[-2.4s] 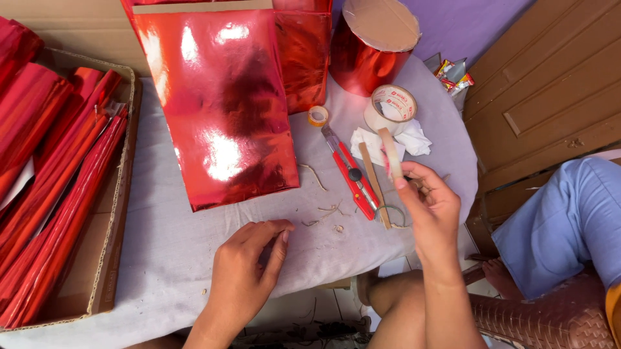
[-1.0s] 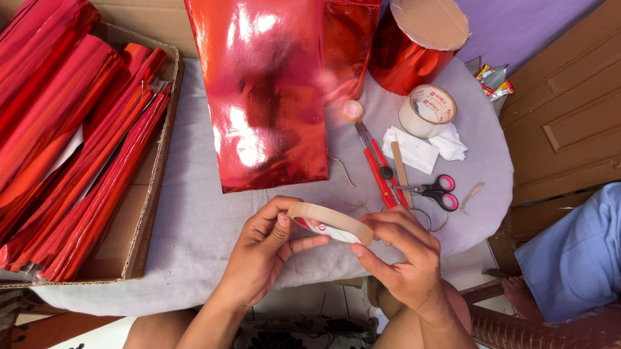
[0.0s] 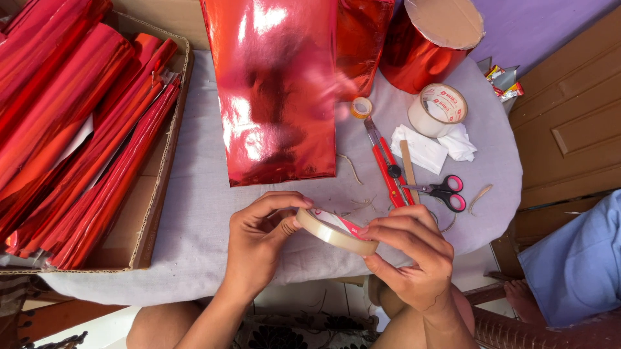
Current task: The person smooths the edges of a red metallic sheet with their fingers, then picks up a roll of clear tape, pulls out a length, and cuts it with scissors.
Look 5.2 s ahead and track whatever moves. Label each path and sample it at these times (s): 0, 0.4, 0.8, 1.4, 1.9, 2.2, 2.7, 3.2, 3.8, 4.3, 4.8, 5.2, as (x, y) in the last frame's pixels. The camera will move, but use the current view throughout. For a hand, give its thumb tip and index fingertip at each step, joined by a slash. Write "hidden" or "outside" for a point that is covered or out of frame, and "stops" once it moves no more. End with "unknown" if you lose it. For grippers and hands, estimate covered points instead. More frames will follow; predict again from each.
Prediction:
narrow roll of clear tape: (336, 232) (335, 234) (344, 224) (338, 231) (343, 229) (336, 231) (337, 228) (327, 254) (322, 262) stops
left hand: (304, 217)/(308, 204) (321, 221)/(323, 214) (304, 212)/(312, 204) (314, 236)/(334, 227) (334, 247)/(325, 227) (340, 247)/(339, 230) (326, 241)/(328, 225) (332, 242)/(333, 225) (326, 237)/(331, 234) (325, 240)/(324, 235) (319, 236)/(320, 226) (317, 235)/(319, 227)
right hand: (364, 242)/(366, 234) (358, 253)/(365, 240) (375, 232)/(373, 219) (353, 242)/(355, 223) (383, 227)/(378, 218) (357, 235)/(352, 225) (358, 235)/(359, 218) (344, 265)/(343, 238) (341, 264)/(350, 243) (339, 266)/(357, 265) (341, 264)/(355, 248) (336, 262)/(348, 246)

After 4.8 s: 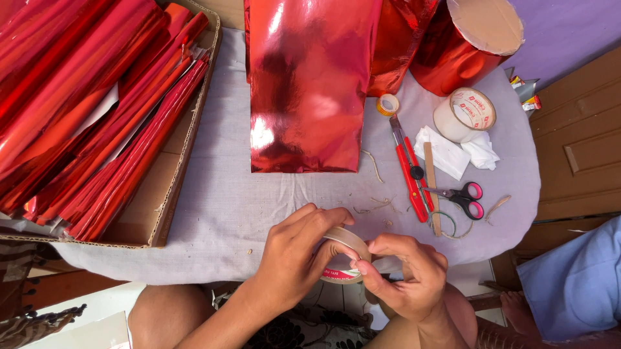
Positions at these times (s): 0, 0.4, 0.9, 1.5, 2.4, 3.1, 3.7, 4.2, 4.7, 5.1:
narrow roll of clear tape: (342, 255) (341, 256) (339, 255) (337, 257) (337, 259) (336, 257) (333, 264) (342, 275) stops
left hand: (345, 232)/(348, 222) (344, 230)/(347, 222) (330, 227)/(345, 223) (342, 232)/(345, 224) (344, 236)/(346, 234) (331, 230)/(343, 227) (348, 246)/(349, 233) (367, 272)/(362, 243) (361, 302)/(346, 240) (359, 309)/(347, 247)
right hand: (360, 261)/(375, 247) (356, 259)/(370, 244) (356, 260)/(370, 241) (356, 260)/(368, 245) (355, 263)/(369, 252) (356, 260)/(366, 244) (364, 261)/(363, 247) (372, 255)/(373, 260) (380, 255)/(377, 231) (365, 251)/(368, 235)

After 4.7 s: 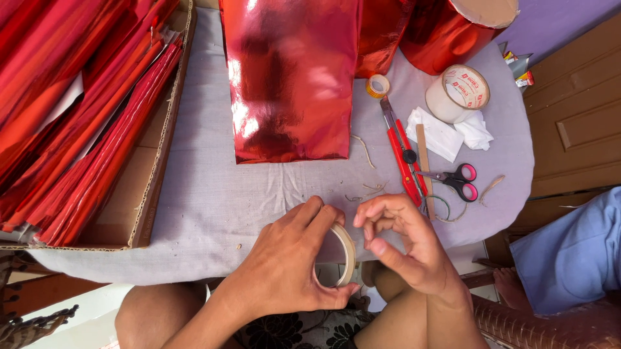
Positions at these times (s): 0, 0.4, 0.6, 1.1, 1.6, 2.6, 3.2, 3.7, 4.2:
narrow roll of clear tape: (334, 256) (334, 261) (334, 261) (333, 260) (357, 307) (349, 313) (344, 322) stops
black and pink scissors: (452, 179) (452, 179) (452, 179) (452, 179) (452, 179) (452, 179) (452, 179) (448, 200) (455, 205)
left hand: (356, 291)/(339, 229) (354, 298)/(340, 236) (354, 296)/(338, 236) (354, 296)/(338, 234) (375, 322)/(366, 283) (361, 277)/(364, 287) (357, 281)/(362, 290) (357, 275)/(363, 295) (354, 277)/(364, 295)
right hand: (373, 244)/(370, 219) (358, 240)/(361, 223) (362, 243)/(361, 223) (357, 241)/(365, 222) (386, 264)/(397, 263) (366, 239)/(365, 234) (439, 211)/(430, 204) (471, 213)/(459, 189) (468, 223)/(471, 198)

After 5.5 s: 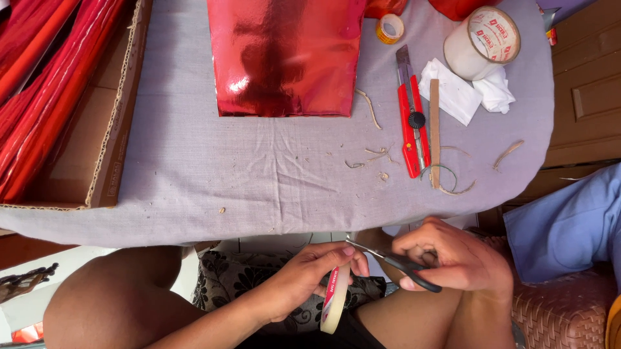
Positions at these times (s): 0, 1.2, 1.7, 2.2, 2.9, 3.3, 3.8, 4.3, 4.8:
narrow roll of clear tape: (335, 297) (335, 298) (335, 298) (331, 297) (333, 295) (334, 312) (340, 304) (351, 295) (362, 279)
black and pink scissors: (393, 261) (383, 259) (382, 258) (454, 271) (376, 251) (375, 250) (428, 254) (414, 260) (393, 225)
left hand: (354, 250)/(363, 275) (354, 251)/(364, 276) (354, 251)/(362, 276) (353, 250)/(360, 277) (353, 247)/(361, 275) (359, 270)/(362, 298) (368, 301)/(372, 291) (378, 294)/(363, 270) (381, 262)/(384, 252)
right hand: (397, 287)/(433, 266) (388, 282)/(418, 266) (385, 281)/(420, 265) (444, 297)/(427, 275) (388, 271)/(360, 225) (372, 269)/(357, 225) (389, 265)/(402, 244) (384, 265)/(394, 249) (400, 212)/(392, 207)

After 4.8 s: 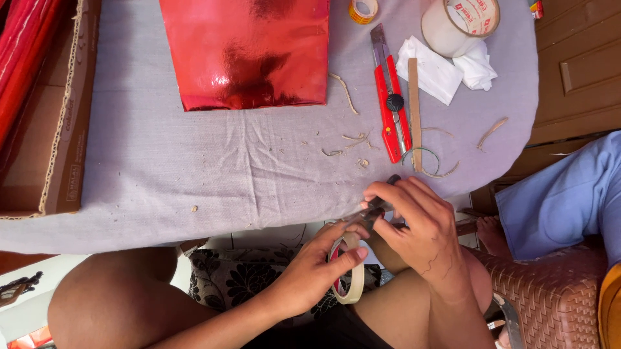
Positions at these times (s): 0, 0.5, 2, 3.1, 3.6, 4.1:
narrow roll of clear tape: (346, 269) (344, 273) (340, 282) (329, 292) (304, 282) (293, 282)
black and pink scissors: (374, 212) (415, 242) (439, 243) (353, 264) (334, 220) (344, 209)
left hand: (364, 251)/(368, 240) (356, 240)/(372, 256) (352, 239)/(364, 260) (355, 297)/(358, 269) (324, 259)/(321, 254) (312, 252)/(325, 254)
right hand: (380, 198)/(370, 194) (423, 271)/(452, 259) (426, 264)/(415, 247) (372, 255)/(346, 244) (347, 215)/(328, 200) (338, 224)/(339, 192)

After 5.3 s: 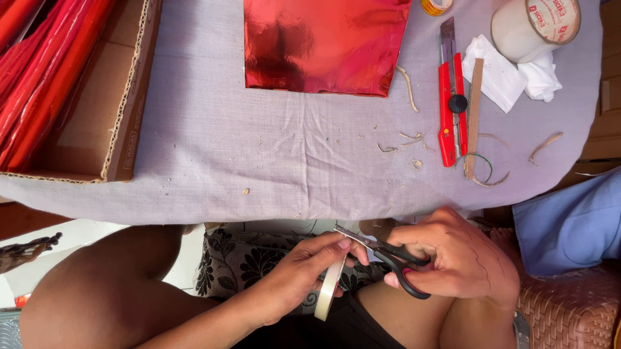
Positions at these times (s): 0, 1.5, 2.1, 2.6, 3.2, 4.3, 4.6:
narrow roll of clear tape: (330, 285) (397, 279) (411, 266) (404, 263) (404, 273) stops
black and pink scissors: (381, 252) (472, 223) (474, 220) (485, 228) (480, 240) (470, 281) (470, 282)
left hand: (349, 246)/(364, 263) (423, 261)/(408, 261) (434, 258)/(437, 246) (425, 250)/(430, 244) (425, 265)/(431, 258) (423, 280)/(424, 274) (424, 284)/(424, 275)
right hand: (388, 279)/(423, 268) (442, 225)/(454, 216) (450, 211)/(457, 210) (477, 231)/(463, 223) (451, 243)/(462, 237) (434, 279)/(442, 270) (431, 279)/(442, 271)

